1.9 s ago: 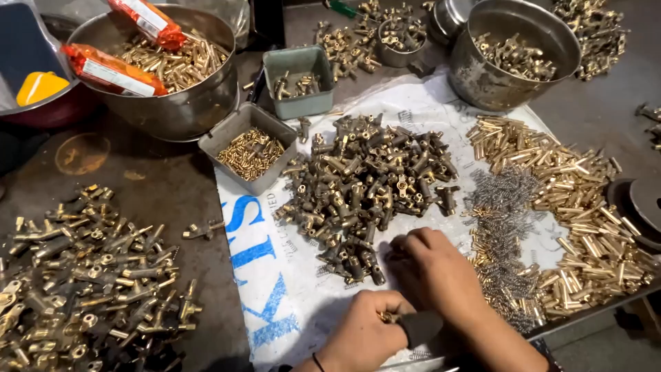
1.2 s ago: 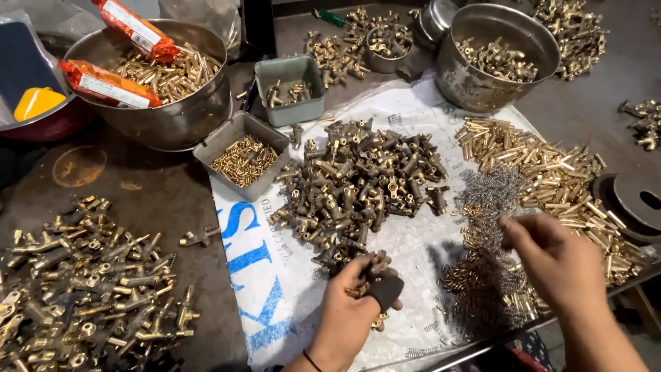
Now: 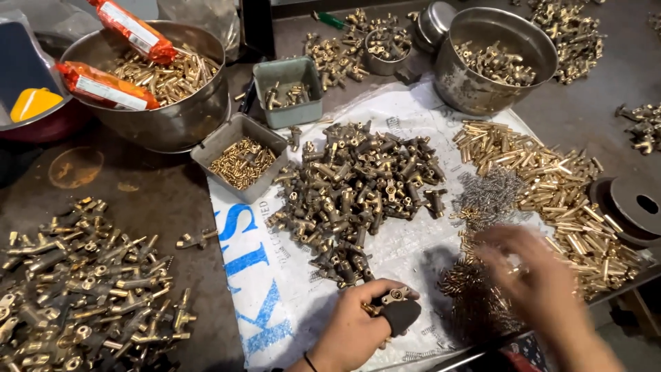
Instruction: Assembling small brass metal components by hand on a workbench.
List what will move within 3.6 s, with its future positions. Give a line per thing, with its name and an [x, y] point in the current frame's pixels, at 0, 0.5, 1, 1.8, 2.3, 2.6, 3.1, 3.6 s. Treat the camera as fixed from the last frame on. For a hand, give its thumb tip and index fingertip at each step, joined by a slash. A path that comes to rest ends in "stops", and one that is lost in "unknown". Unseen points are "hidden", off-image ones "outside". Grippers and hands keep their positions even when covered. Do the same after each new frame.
brass valve body: [390, 300] [394, 310] [395, 310] [387, 339] [374, 324] [377, 320] [388, 324] hidden
brass pin: hidden [537, 229] [408, 290] hidden hidden hidden hidden hidden
left hand: [407, 315]/[410, 302] [416, 322]/[415, 317] [398, 329]/[404, 311] [406, 310]/[418, 328] [385, 276]/[399, 309] [378, 274]/[400, 300] [390, 284]/[402, 311] [400, 299]/[401, 285]
right hand: [484, 265]/[481, 250] [534, 241]/[539, 233] [424, 291]/[413, 280] [427, 313]/[418, 300] [437, 294]/[436, 278] [429, 299]/[426, 287] [411, 313]/[419, 303] [438, 211]/[441, 202]

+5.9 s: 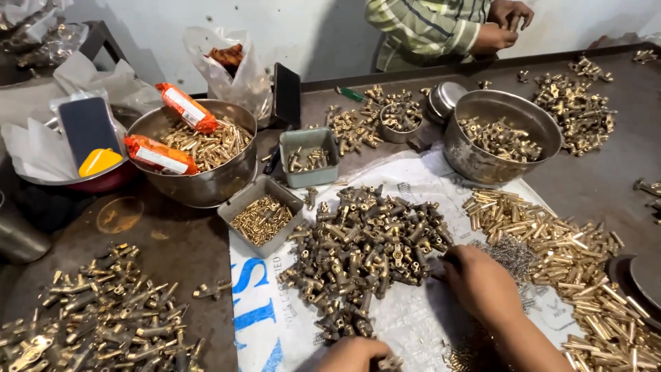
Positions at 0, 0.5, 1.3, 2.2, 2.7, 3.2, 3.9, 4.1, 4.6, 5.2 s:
brass pin: [434, 282] [434, 282] [434, 282] [434, 282] [434, 282] [434, 282] [434, 282] [430, 279] [390, 363] hidden
right hand: [447, 270]/[452, 260] [437, 363]/[435, 355] [474, 311]/[473, 298] outside [383, 349]/[378, 328] [454, 342]/[451, 323] outside/[401, 362] [438, 283]/[438, 269] [405, 363]/[400, 355] [451, 351]/[447, 336]

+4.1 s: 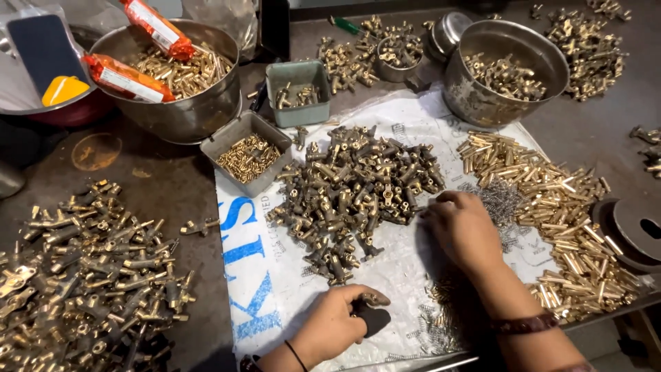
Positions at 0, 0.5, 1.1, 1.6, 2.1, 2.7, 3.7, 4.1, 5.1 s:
brass valve body: [367, 302] [372, 304] [358, 320] [358, 320] [356, 327] [361, 333] hidden hidden hidden
brass pin: [426, 211] [384, 286] hidden hidden hidden hidden hidden hidden hidden
left hand: [375, 322]/[387, 307] [379, 322]/[385, 316] [373, 299]/[378, 317] [368, 290]/[379, 311] [360, 292]/[373, 299] [369, 293]/[382, 308] [368, 315]/[379, 296] [381, 323]/[388, 304] [383, 323]/[387, 322]
right hand: [431, 218]/[432, 205] [395, 289]/[390, 282] [438, 279]/[435, 267] [411, 293]/[410, 281] [376, 313]/[376, 302] [386, 290]/[384, 278] [397, 325]/[397, 305] [392, 308]/[392, 297] [507, 282]/[515, 268]

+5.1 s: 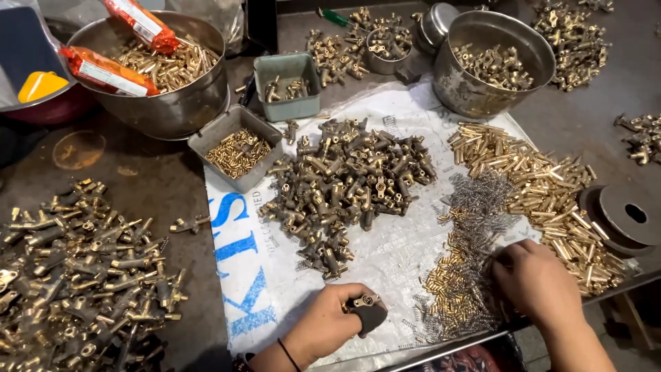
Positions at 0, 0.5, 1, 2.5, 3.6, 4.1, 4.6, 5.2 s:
brass valve body: [360, 303] [366, 302] [359, 337] [347, 315] stops
left hand: [378, 315]/[382, 314] [375, 322]/[384, 313] [380, 320]/[387, 324] [357, 269]/[367, 297] [354, 273]/[367, 295] [352, 274]/[364, 298] [355, 276]/[367, 297] [352, 284]/[365, 296]
right hand: [499, 271]/[506, 257] [396, 292]/[393, 285] [388, 313]/[388, 301] [385, 304]/[373, 288] [375, 305]/[374, 290] [372, 306]/[372, 293] [370, 310]/[372, 297] [368, 312]/[374, 301]

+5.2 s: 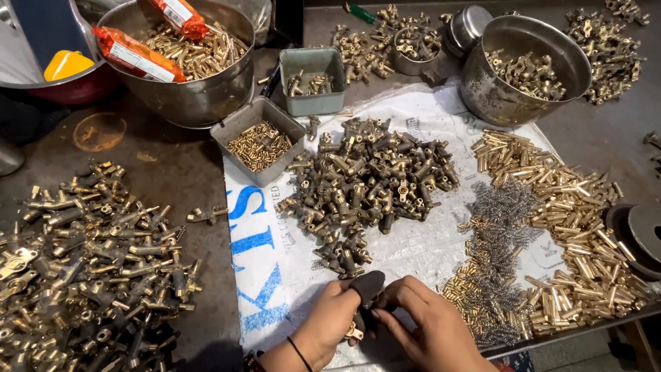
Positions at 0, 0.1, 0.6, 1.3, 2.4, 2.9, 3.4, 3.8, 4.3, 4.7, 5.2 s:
left hand: [365, 286]/[377, 299] [365, 285]/[377, 299] [368, 281]/[379, 300] [359, 265]/[376, 292] [322, 272]/[314, 225] [292, 214]/[283, 175] [328, 252]/[319, 214] [367, 299]/[357, 237] [365, 302]/[357, 239] [349, 291]/[341, 238] [361, 299]/[365, 251]
right hand: [381, 316]/[389, 306] [381, 317]/[387, 305] [383, 316]/[388, 303] [397, 300]/[399, 290] [395, 298]/[398, 291] [400, 296]/[403, 289] [393, 296]/[396, 280] [402, 290]/[408, 268] [403, 287]/[412, 262] [411, 280]/[425, 251] [402, 294]/[407, 257]

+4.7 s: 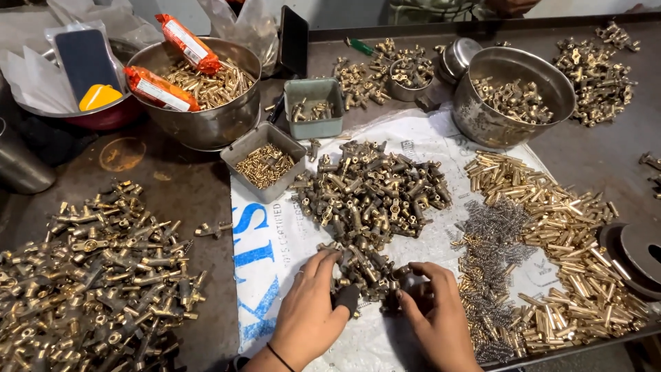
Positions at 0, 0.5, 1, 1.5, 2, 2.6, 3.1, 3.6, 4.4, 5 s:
brass valve body: hidden hidden [352, 308] [352, 308] [352, 308] [352, 308] [347, 310] [358, 328] [385, 313] [378, 324]
left hand: [340, 302]/[334, 251] [351, 310]/[356, 264] [326, 314]/[345, 277] [318, 326]/[343, 288] [319, 324]/[328, 297] [319, 325]/[324, 296] [340, 331]/[337, 309] [370, 355]/[366, 327] [399, 328]/[396, 313] [392, 344]/[400, 343]
right hand: [402, 295]/[415, 266] [392, 306]/[397, 270] [395, 303]/[398, 278] [393, 302]/[395, 282] [395, 302]/[395, 282] [394, 302]/[394, 284] [394, 303]/[394, 285] stops

